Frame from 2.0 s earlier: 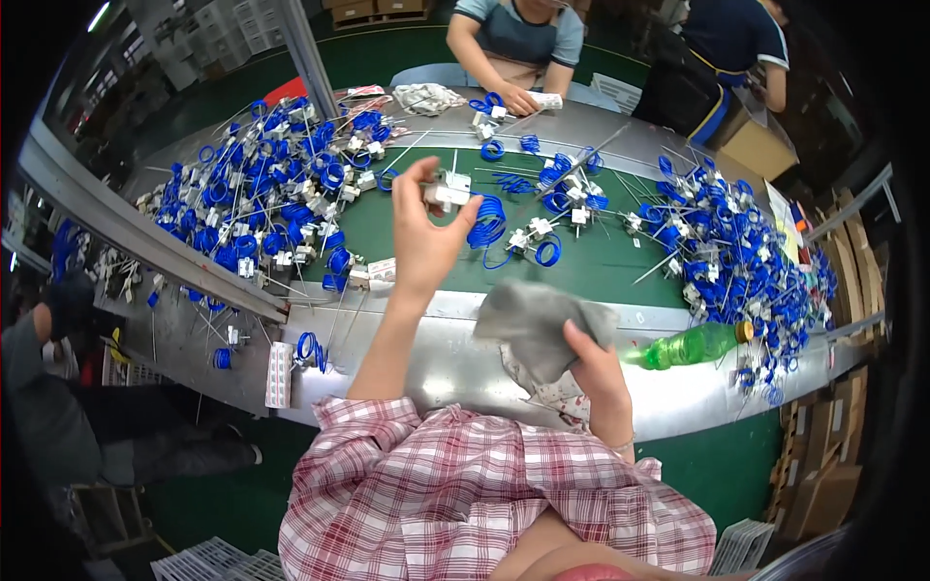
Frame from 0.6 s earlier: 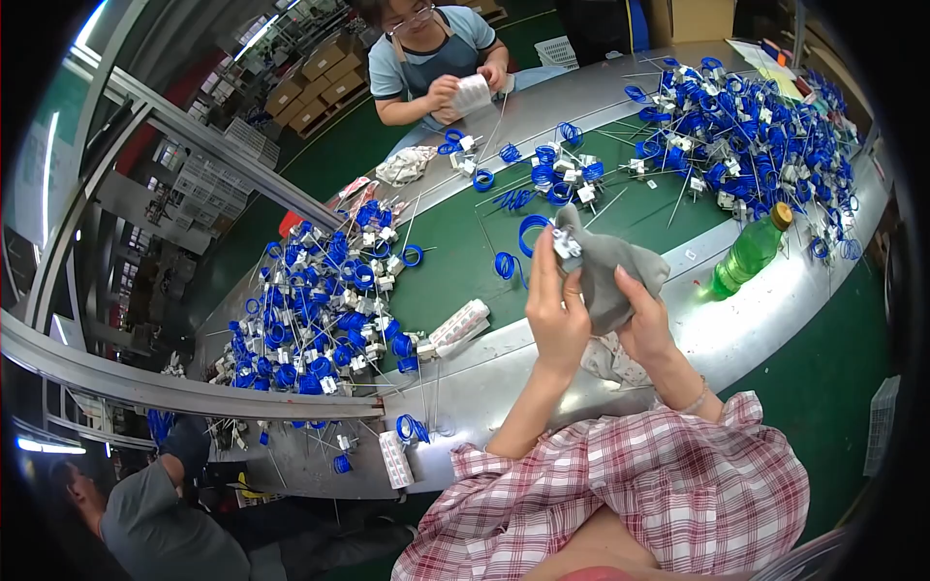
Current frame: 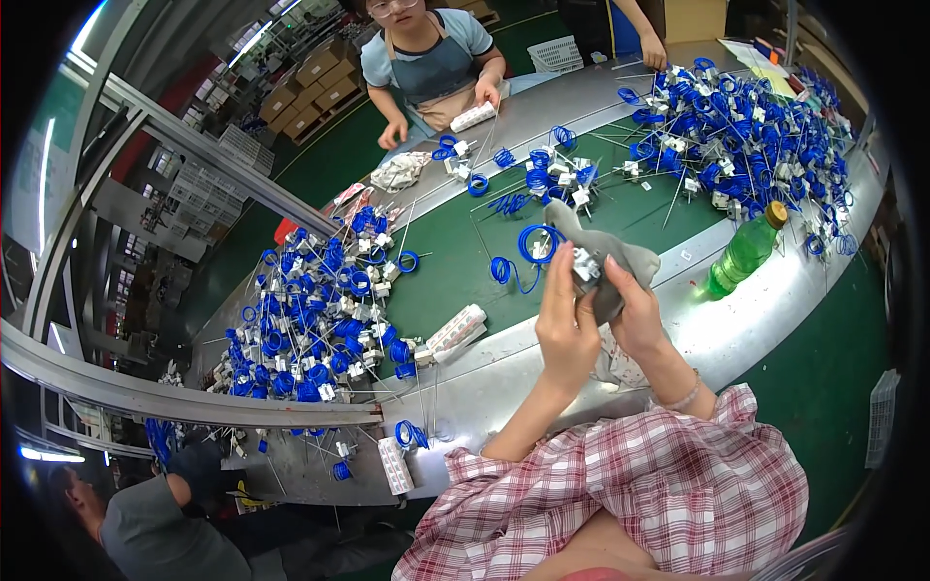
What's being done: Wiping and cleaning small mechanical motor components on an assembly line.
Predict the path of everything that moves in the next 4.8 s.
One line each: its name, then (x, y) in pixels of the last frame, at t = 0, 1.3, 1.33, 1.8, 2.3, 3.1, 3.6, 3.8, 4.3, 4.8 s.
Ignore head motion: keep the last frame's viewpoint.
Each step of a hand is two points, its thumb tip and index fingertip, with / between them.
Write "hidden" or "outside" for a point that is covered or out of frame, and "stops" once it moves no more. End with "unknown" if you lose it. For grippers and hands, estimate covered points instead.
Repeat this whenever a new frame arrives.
grey wiping cloth: (613, 264) (562, 265) (563, 265) (566, 287) hidden hidden (570, 243) (563, 285) (575, 298) (580, 312)
white component with blue coil: (584, 266) (503, 255) (504, 256) (497, 262) (498, 256) (502, 289) (520, 294) (510, 304) (516, 316) (521, 329)
left hand: (578, 285)/(559, 246) (523, 274)/(490, 241) (524, 273)/(491, 239) (498, 280)/(481, 246) (486, 280)/(474, 234) (473, 295)/(496, 259) (461, 253)/(527, 262) (455, 265)/(516, 268) (473, 270)/(528, 288) (481, 280)/(529, 295)
right hand: (612, 264)/(592, 249) (548, 310)/(545, 265) (548, 313)/(543, 268) (564, 339)/(563, 306) (838, 280)/(823, 256) (838, 248)/(817, 220) (591, 258)/(582, 234) (562, 316)/(532, 289) (574, 334)/(551, 312) (580, 346)/(563, 329)

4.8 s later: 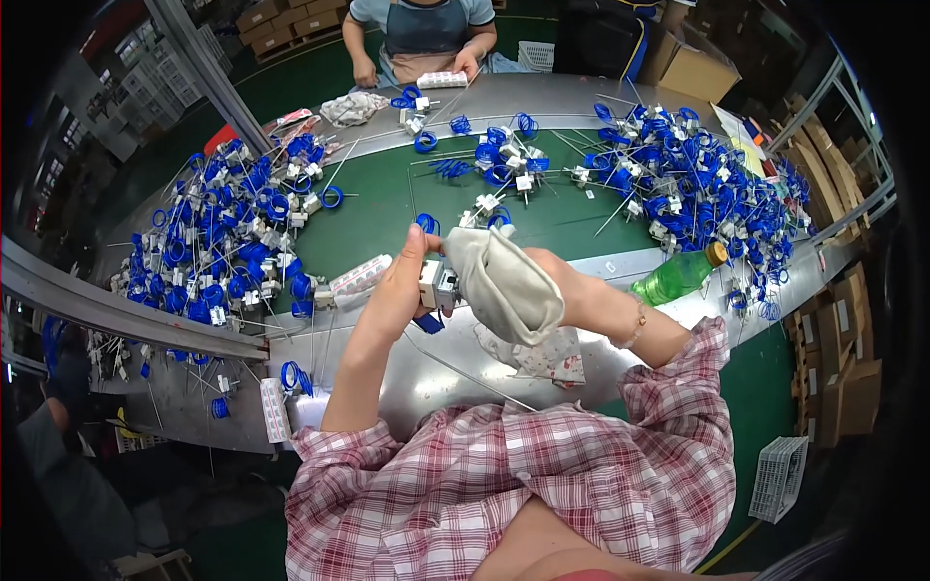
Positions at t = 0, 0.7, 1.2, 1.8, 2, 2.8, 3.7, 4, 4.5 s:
grey wiping cloth: (503, 282) (529, 292) (533, 266) (512, 298) (525, 295) (590, 286) (544, 273) (534, 289) (551, 272)
white component with blue coil: (437, 285) (443, 295) (424, 293) (433, 296) (433, 302) (374, 123) (405, 120) stops
left hand: (411, 224)/(452, 254) (424, 241)/(453, 261) (392, 242)/(434, 249) (400, 239)/(441, 256) (396, 247)/(442, 259) (362, 115)/(376, 115) (317, 242)/(313, 243) (296, 286)/(300, 277) (220, 176)/(209, 149)
right hand: (495, 316)/(482, 295) (508, 315)/(498, 288) (497, 289)/(493, 245) (502, 316)/(482, 293) (501, 311)/(482, 289) (624, 260)/(618, 256) (587, 250)/(566, 240) (580, 266)/(561, 254) (597, 259)/(579, 245)

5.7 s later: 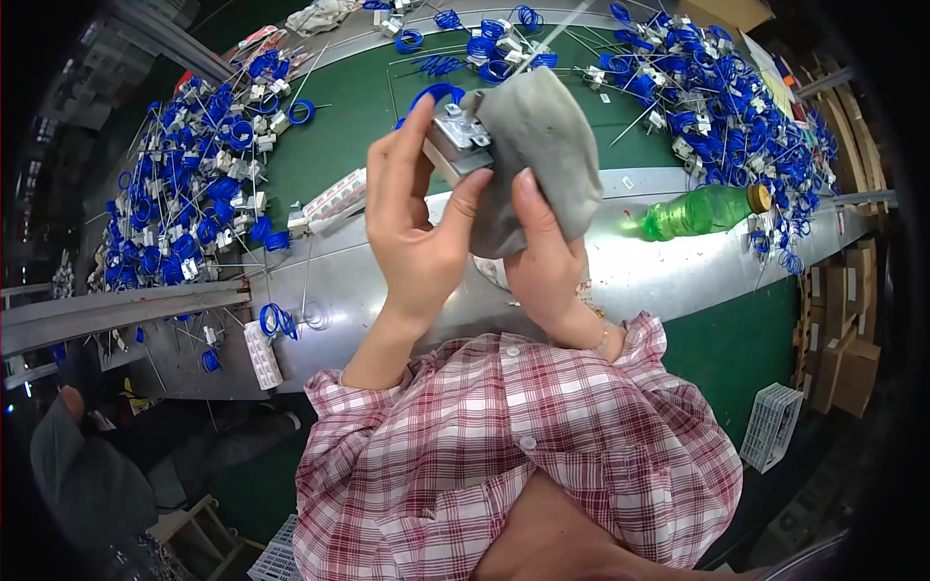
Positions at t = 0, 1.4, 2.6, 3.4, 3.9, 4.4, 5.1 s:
grey wiping cloth: (538, 153) (512, 127) (519, 125) (701, 148) (540, 168) (542, 202) (601, 134)
white component with blue coil: (459, 138) (451, 121) (455, 123) (429, 105) (472, 192) (466, 208) (388, 228)
left hand: (488, 177)/(440, 105) (459, 140)/(430, 98) (464, 145)/(432, 100) (416, 96)/(418, 73) (460, 142)/(456, 196) (485, 217)/(480, 199) (407, 255)/(407, 212)
right hand: (537, 173)/(525, 131) (492, 145)/(484, 110) (504, 136)/(494, 100) (738, 175)/(732, 139) (522, 211)/(514, 178) (534, 233)/(517, 215) (582, 146)/(583, 98)

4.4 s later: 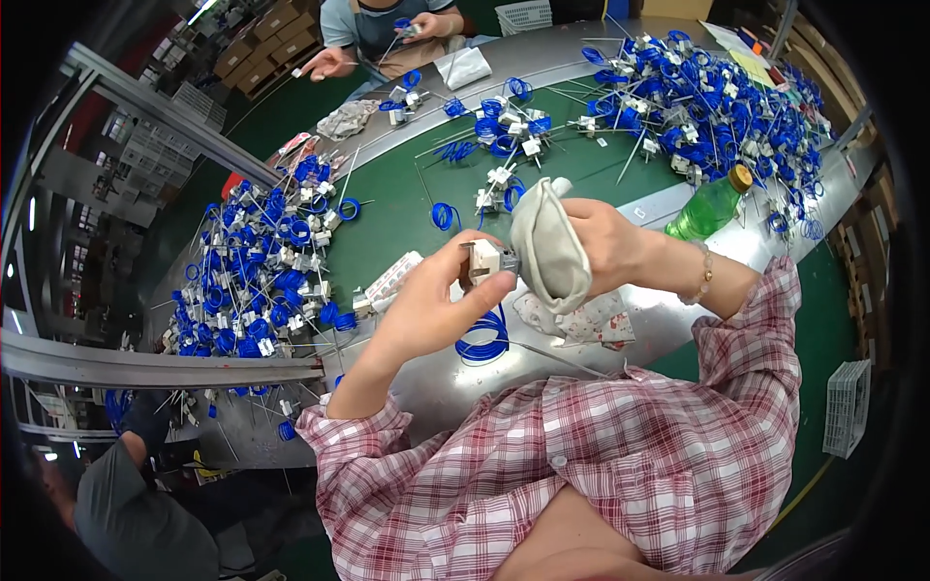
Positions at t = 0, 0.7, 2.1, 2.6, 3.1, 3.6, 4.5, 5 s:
grey wiping cloth: (549, 247) (571, 180) (512, 280) (524, 302) (618, 254) (579, 334) (601, 312) (590, 314)
white component with blue coil: (490, 263) (432, 277) (457, 287) (454, 309) (471, 335) (479, 323) (479, 318) (477, 325)
left hand: (503, 266)/(501, 255) (448, 297)/(445, 270) (471, 309)/(474, 282) (475, 345)/(473, 296) (497, 384)/(491, 314) (507, 375)/(495, 306) (500, 364)/(491, 297) (503, 368)/(496, 299)
right hand: (550, 273)/(531, 261) (560, 194)/(551, 157) (526, 303)/(514, 288) (529, 316)/(513, 295) (596, 299)/(556, 238) (569, 357)/(551, 318) (561, 321)/(561, 311) (573, 325)/(550, 321)

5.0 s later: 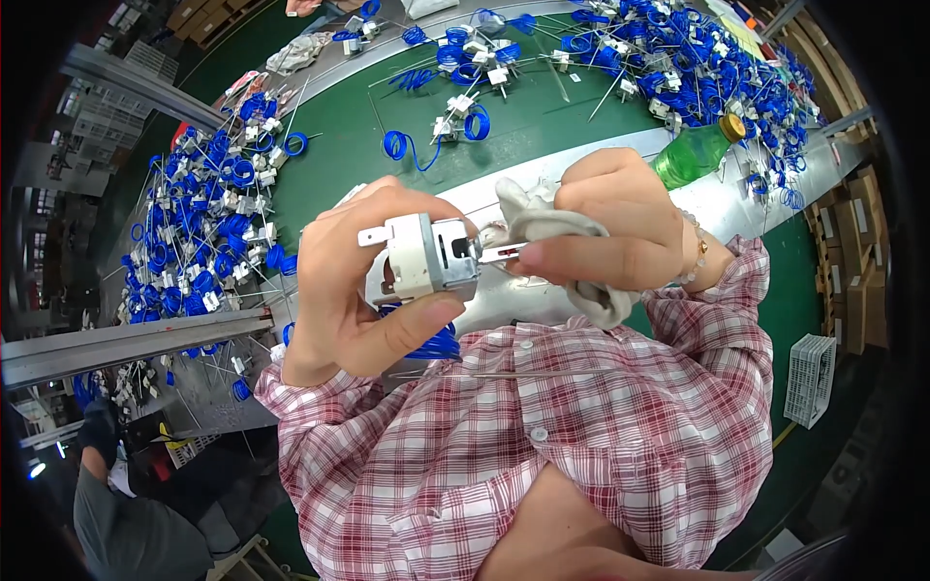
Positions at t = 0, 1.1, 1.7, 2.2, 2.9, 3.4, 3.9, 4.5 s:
grey wiping cloth: (570, 244) (553, 255) (600, 254) (574, 223) (557, 188) (563, 182) (560, 185) (545, 113)
white component with blue coil: (430, 257) (420, 275) (298, 132) (316, 33) (343, 56) stops
white component with blue coil: (307, 246) (307, 246) (307, 246) (307, 246) (307, 246) (307, 246) (203, 204) (309, 127)
left hand: (463, 308)/(453, 219) (448, 326)/(441, 230) (295, 127)/(312, 128) (326, 21)/(318, 31) (319, 30)/(315, 11) (294, 239)/(300, 224) (228, 201)/(204, 184) (356, 150)/(293, 122)
right hand: (546, 258)/(521, 250) (535, 263)/(501, 253) (560, 224)/(572, 213) (605, 173)/(576, 176) (585, 172)/(557, 169) (597, 173)/(565, 162) (601, 171)/(572, 157) (585, 133)/(568, 96)

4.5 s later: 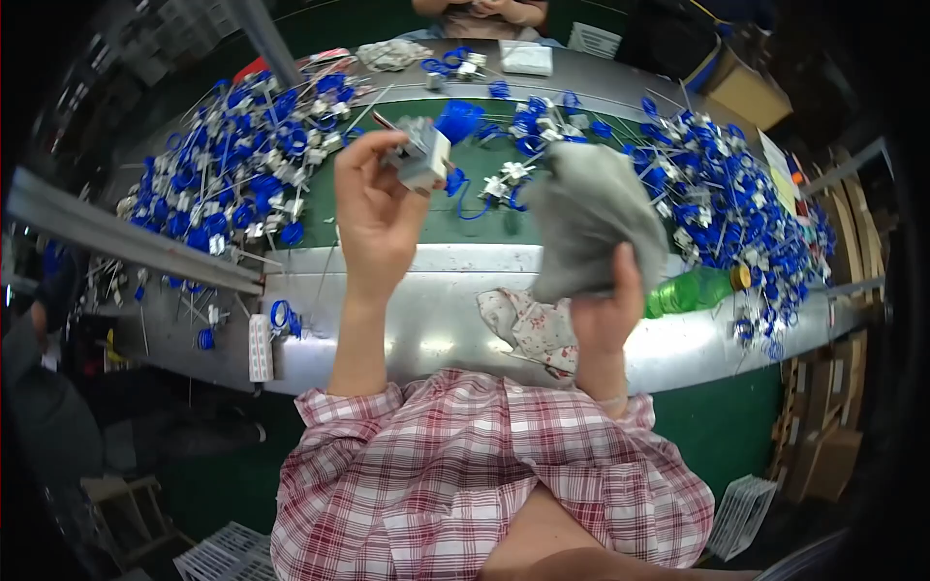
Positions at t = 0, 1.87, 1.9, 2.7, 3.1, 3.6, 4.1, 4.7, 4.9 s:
grey wiping cloth: (593, 218) (529, 199) (530, 200) (513, 178) (525, 265) (574, 215) (570, 207) (629, 206) (664, 192)
white component with blue coil: (420, 154) (468, 180) (468, 180) (451, 170) (447, 154) (488, 176) (512, 208) (515, 215) (514, 229)
left hand: (433, 186)/(393, 134) (515, 218)/(459, 151) (509, 216)/(459, 150) (461, 192)/(450, 153) (406, 160)/(456, 143) (463, 188)/(494, 170) (518, 230)/(495, 182) (523, 240)/(499, 195) (525, 245)/(503, 210)
right hand: (618, 248)/(617, 211) (561, 202)/(521, 177) (561, 204)/(521, 179) (487, 236)/(484, 190) (604, 270)/(562, 238) (554, 292)/(565, 230) (584, 212)/(561, 188) (679, 202)/(654, 177) (697, 191)/(671, 160)

